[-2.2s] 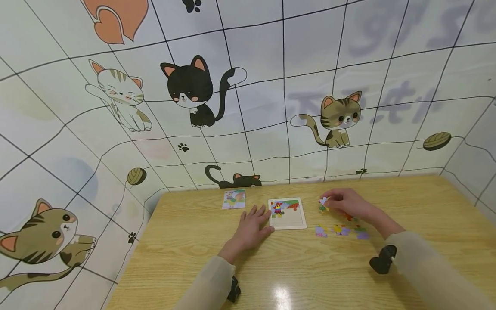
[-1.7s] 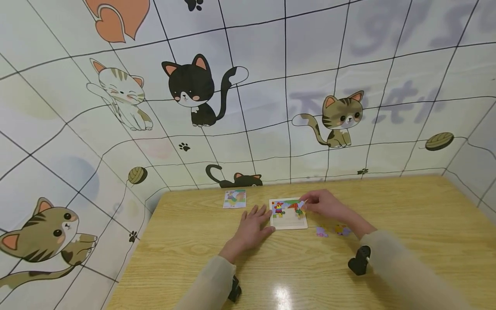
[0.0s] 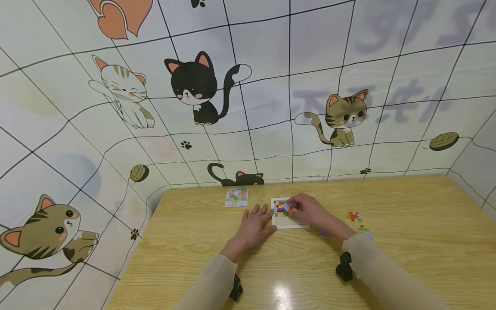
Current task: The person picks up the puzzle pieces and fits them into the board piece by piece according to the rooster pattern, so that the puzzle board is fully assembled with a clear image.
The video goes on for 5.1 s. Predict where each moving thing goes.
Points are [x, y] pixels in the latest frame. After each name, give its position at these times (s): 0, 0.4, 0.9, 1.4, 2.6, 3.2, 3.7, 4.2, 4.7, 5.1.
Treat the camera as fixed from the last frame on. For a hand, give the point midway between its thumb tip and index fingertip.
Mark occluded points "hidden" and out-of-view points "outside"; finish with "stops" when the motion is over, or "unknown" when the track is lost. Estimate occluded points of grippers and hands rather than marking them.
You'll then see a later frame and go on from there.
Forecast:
orange rooster tail puzzle piece: [355, 216] [355, 216] [355, 216] [355, 216] [355, 216] [354, 214] [355, 213] [343, 212] [311, 209] [295, 210]
right hand: [291, 209] [291, 211] [291, 212] [292, 209] [360, 214] [354, 217] [354, 218] [343, 214] [313, 208] [300, 209]

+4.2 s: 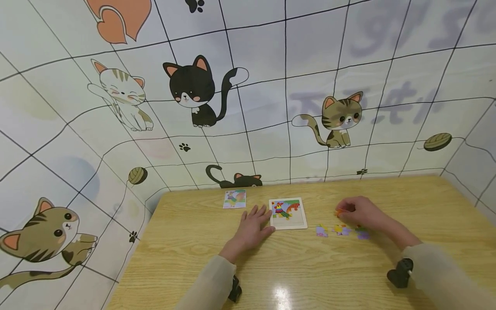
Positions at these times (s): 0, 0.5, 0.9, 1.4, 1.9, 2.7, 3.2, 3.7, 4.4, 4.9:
orange rooster tail puzzle piece: [340, 213] [308, 210] [293, 211] [292, 211] [292, 211] [295, 211] stops
right hand: [340, 215] [311, 209] [298, 210] [296, 210] [296, 210] [297, 213] [296, 213] [297, 214] [306, 212] [328, 224]

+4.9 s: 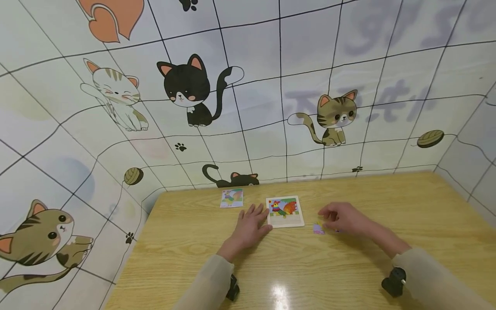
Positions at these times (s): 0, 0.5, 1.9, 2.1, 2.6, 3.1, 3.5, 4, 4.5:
purple and green corner puzzle piece: [318, 228] [318, 228] [305, 221] [297, 219] [282, 218] [275, 218] stops
right hand: [324, 222] [322, 228] [308, 218] [300, 214] [286, 213] [281, 216] stops

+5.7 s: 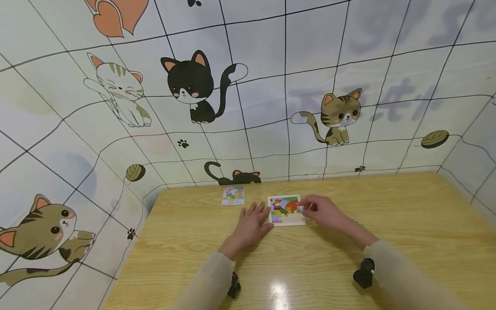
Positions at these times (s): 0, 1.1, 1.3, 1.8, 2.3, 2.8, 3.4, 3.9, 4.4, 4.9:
yellow and purple puzzle piece: [341, 226] [341, 226] [339, 227] [339, 227] [335, 225] [315, 220] [289, 216] [286, 216] stops
right hand: [303, 210] [343, 224] [344, 225] [343, 227] [340, 224] [322, 220] [296, 214] [293, 215] stops

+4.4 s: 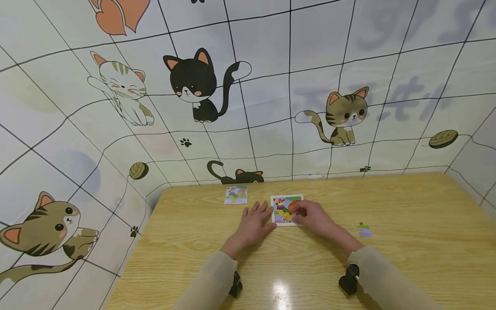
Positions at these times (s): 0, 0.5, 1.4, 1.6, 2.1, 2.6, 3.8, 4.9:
right hand: [295, 216] [294, 217] [293, 218] [292, 219] [292, 219] [300, 214] [367, 225] [366, 230]

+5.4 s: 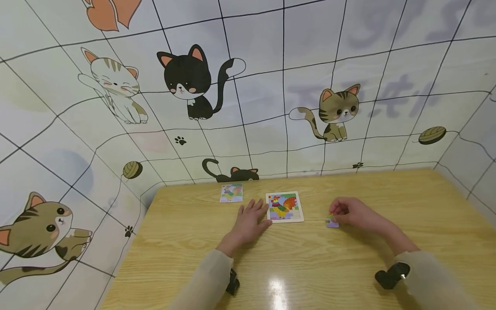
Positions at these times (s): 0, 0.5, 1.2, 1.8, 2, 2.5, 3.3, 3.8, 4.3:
purple and green puzzle piece with red tab: [332, 222] [299, 213] [295, 213] stops
right hand: [334, 217] [304, 208] [299, 211] stops

